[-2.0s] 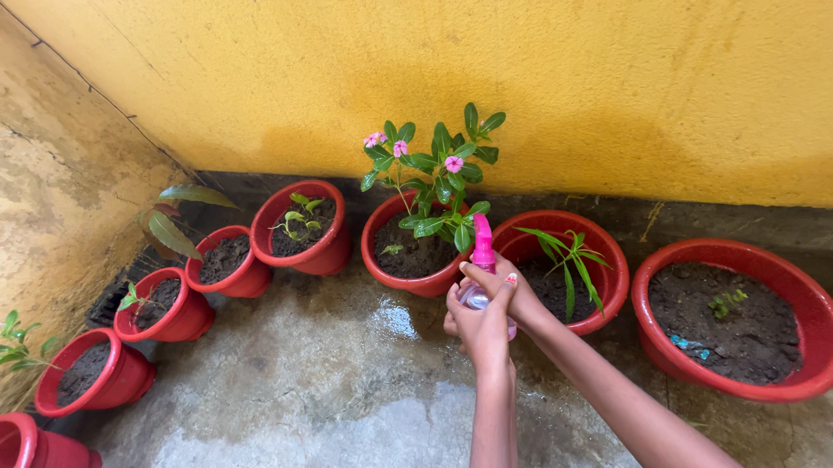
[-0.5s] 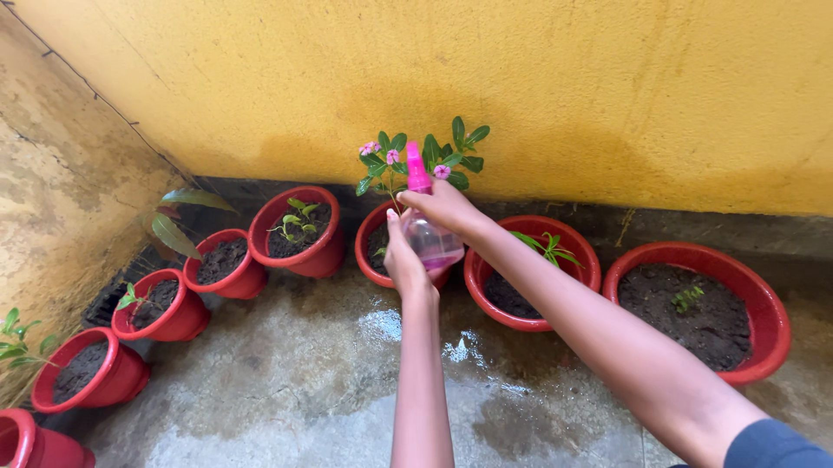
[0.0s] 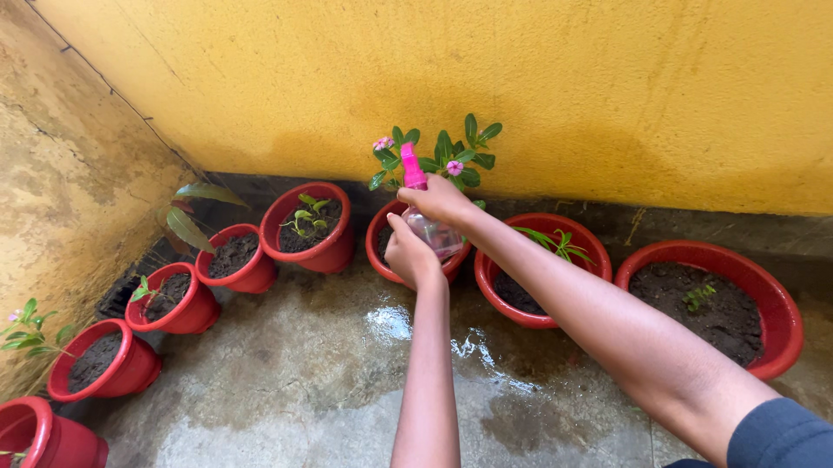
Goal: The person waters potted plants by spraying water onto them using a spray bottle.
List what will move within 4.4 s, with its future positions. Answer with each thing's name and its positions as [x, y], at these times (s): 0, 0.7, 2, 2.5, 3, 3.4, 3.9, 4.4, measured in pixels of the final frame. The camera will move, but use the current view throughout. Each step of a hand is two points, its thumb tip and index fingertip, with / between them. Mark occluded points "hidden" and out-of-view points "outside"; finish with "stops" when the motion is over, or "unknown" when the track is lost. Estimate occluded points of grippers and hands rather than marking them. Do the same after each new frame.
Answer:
clear spray bottle with pink nozzle: [424, 211] [417, 206] [461, 205] [490, 193] [501, 184] [497, 190] [497, 204] [481, 218]
left hand: [389, 213]/[417, 212] [383, 211]/[410, 210] [425, 202]/[446, 204] [458, 188]/[474, 193] [473, 181]/[484, 187] [470, 191]/[481, 192] [469, 208]/[479, 205] [451, 223]/[462, 217]
right hand: [400, 195]/[410, 201] [389, 198]/[399, 198] [439, 187]/[444, 196] [468, 173]/[473, 184] [478, 169]/[485, 178] [473, 178]/[479, 184] [473, 192]/[478, 198] [457, 200]/[459, 205]

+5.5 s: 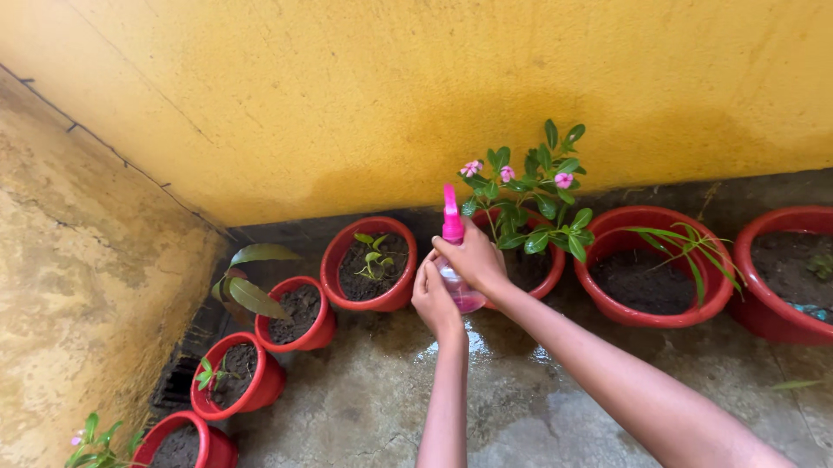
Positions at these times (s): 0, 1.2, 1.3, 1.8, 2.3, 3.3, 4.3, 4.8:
clear spray bottle with pink nozzle: [457, 257] [429, 286] [425, 290] [422, 313] [424, 316] [429, 271] [422, 268] [436, 268]
left hand: [429, 261]/[438, 250] [398, 279]/[415, 275] [397, 283]/[414, 280] [396, 304]/[413, 304] [399, 307]/[415, 307] [401, 268]/[416, 262] [391, 267]/[411, 261] [406, 265]/[424, 261]
right hand: [435, 239]/[452, 229] [413, 262]/[434, 263] [407, 263]/[429, 258] [408, 290]/[424, 291] [411, 293]/[429, 294] [406, 254]/[427, 231] [399, 258]/[424, 225] [415, 256]/[441, 225]

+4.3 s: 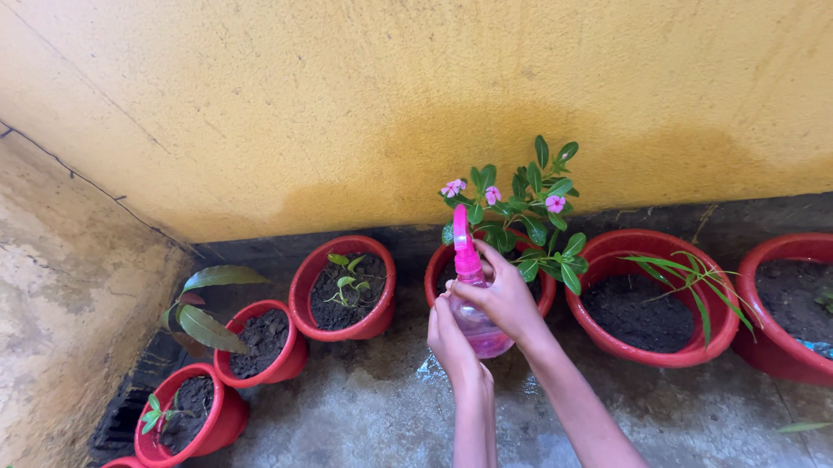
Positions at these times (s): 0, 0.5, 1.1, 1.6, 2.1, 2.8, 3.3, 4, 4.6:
clear spray bottle with pink nozzle: [475, 294] [491, 290] [519, 286] [540, 274] [506, 300] [496, 325] [473, 327] [404, 334] [379, 332]
left hand: [437, 298]/[455, 287] [454, 293]/[470, 284] [480, 283]/[498, 280] [501, 270]/[517, 272] [469, 289]/[486, 289] [463, 303]/[478, 314] [440, 315]/[458, 315] [376, 346]/[400, 339] [354, 341]/[369, 344]
right hand: [451, 288]/[465, 243] [468, 281]/[484, 240] [500, 273]/[511, 249] [523, 259]/[533, 236] [490, 283]/[505, 261] [483, 298]/[502, 291] [457, 308]/[477, 290] [385, 337]/[388, 288] [360, 326]/[360, 306]

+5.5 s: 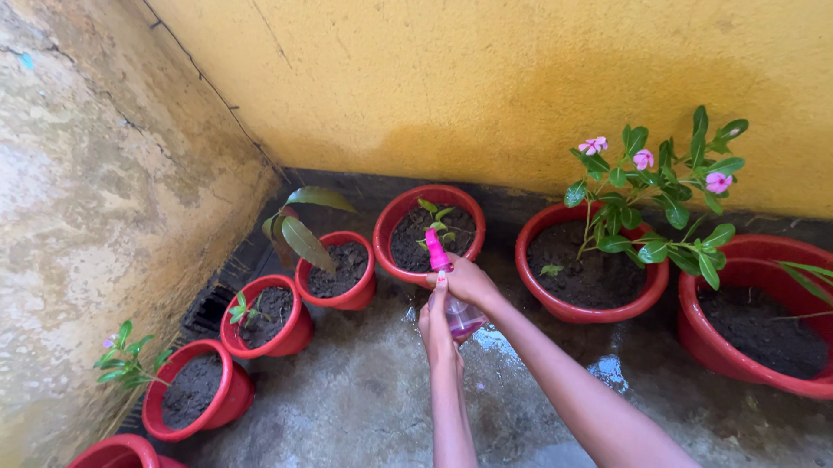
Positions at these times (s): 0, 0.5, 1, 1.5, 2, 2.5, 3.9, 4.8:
clear spray bottle with pink nozzle: [450, 290] [447, 286] [446, 277] [448, 269] [445, 270] [446, 255] [464, 243] [461, 247]
left hand: [440, 280]/[452, 285] [435, 279]/[445, 285] [438, 274]/[440, 277] [446, 262]/[450, 270] [440, 264]/[443, 269] [445, 256]/[428, 261] [483, 237]/[438, 235] [479, 240]/[435, 239]
right hand: [431, 279]/[437, 266] [426, 278]/[434, 265] [427, 269]/[435, 262] [426, 264]/[436, 259] [425, 263]/[441, 264] [425, 250]/[434, 240] [443, 236]/[444, 237] [442, 241]/[445, 242]

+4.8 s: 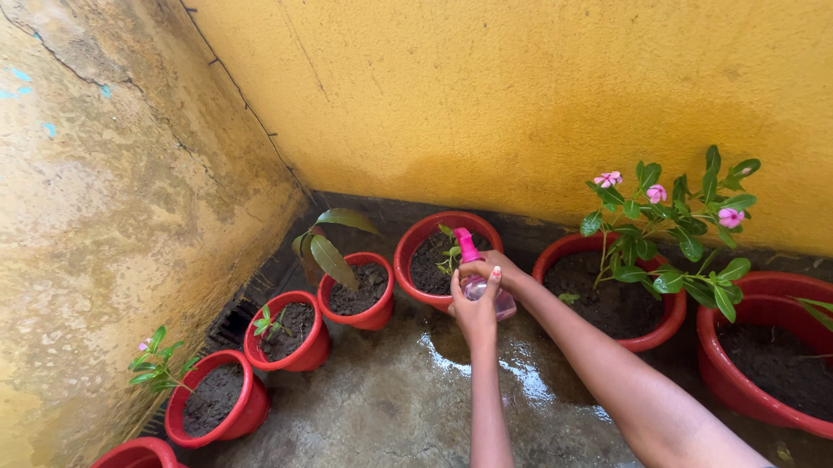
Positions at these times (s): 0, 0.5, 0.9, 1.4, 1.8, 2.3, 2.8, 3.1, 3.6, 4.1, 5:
clear spray bottle with pink nozzle: [480, 278] [484, 280] [480, 280] [479, 280] [482, 282] [487, 280] [481, 281] [481, 287] [483, 289] [488, 293] [494, 299]
left hand: [498, 272]/[455, 270] [497, 274]/[459, 272] [495, 275]/[456, 272] [494, 274]/[461, 271] [495, 275]/[462, 273] [497, 273]/[463, 271] [479, 272]/[457, 271] [479, 277]/[456, 278] [484, 281]/[463, 277] [488, 283]/[466, 281] [492, 288]/[477, 283]
right hand: [462, 271]/[464, 273] [465, 273]/[470, 277] [462, 273]/[465, 275] [461, 274]/[465, 277] [463, 276]/[465, 280] [466, 273]/[466, 271] [458, 276]/[461, 264] [460, 278]/[467, 273] [461, 281]/[466, 277] [465, 285]/[470, 285] [473, 290]/[481, 295]

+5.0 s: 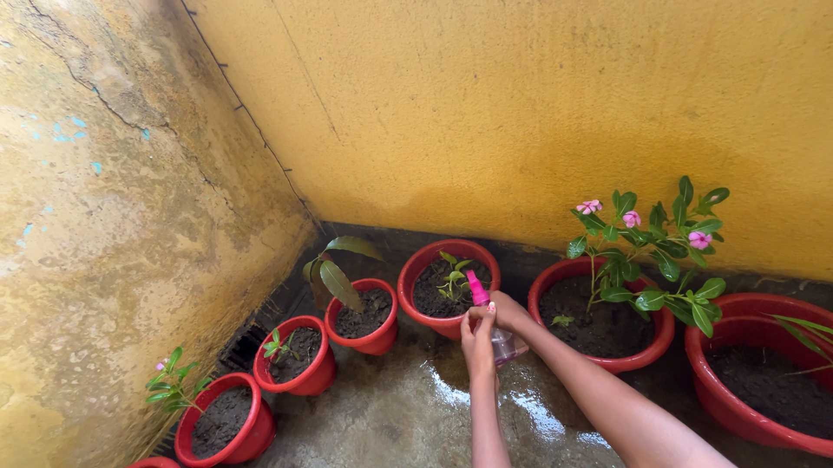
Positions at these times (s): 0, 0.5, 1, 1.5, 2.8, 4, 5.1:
clear spray bottle with pink nozzle: [492, 322] [497, 319] [500, 328] [496, 339] [456, 333] [449, 328] [447, 329]
left hand: [489, 310]/[476, 306] [502, 310]/[472, 310] [502, 310]/[472, 303] [497, 316]/[494, 315] [428, 297]/[449, 311] [414, 313]/[434, 329] [417, 315]/[433, 329]
right hand: [472, 314]/[480, 319] [475, 312]/[474, 312] [482, 322]/[482, 290] [480, 323]/[489, 299] [440, 311]/[458, 293] [432, 310]/[442, 300] [433, 307]/[439, 310]

